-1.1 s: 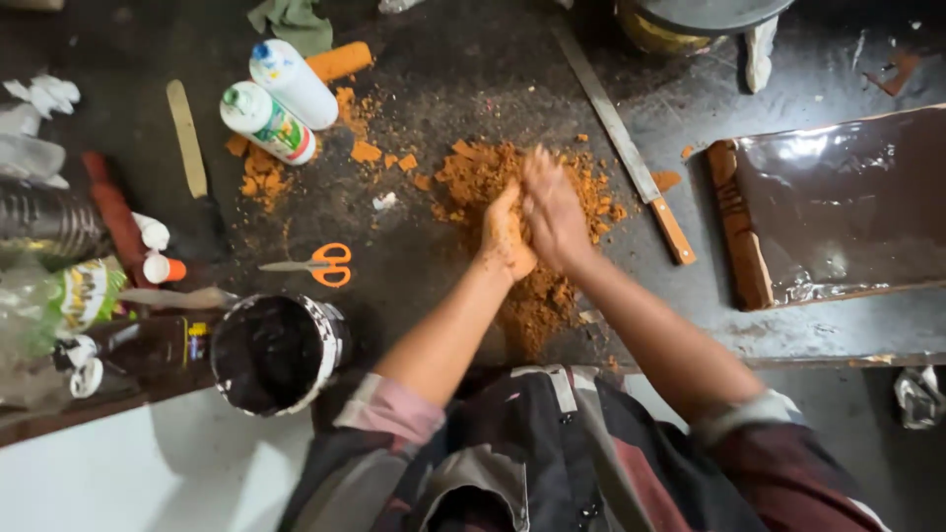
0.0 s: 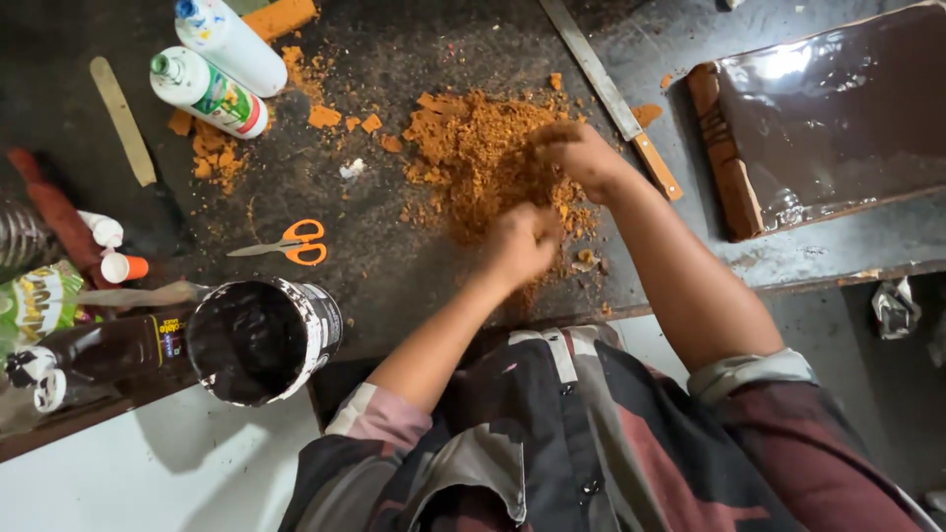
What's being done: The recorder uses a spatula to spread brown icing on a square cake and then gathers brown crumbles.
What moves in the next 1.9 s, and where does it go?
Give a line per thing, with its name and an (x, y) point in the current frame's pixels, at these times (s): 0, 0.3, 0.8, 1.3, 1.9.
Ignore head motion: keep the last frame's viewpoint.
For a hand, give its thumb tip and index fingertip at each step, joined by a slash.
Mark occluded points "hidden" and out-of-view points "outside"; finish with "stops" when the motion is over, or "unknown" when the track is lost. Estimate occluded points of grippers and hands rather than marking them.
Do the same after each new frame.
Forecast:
pile of brown cake crumbs: (491, 166) (499, 169) (503, 171) (497, 166) (511, 159)
left hand: (562, 233)/(556, 224) (583, 268)/(586, 257) (528, 261)/(522, 258) (476, 342)/(456, 306) (492, 158)/(505, 137)
right hand: (546, 145)/(533, 138) (582, 177)/(581, 158) (555, 285)/(575, 229) (517, 193)/(508, 170) (522, 183)/(519, 152)

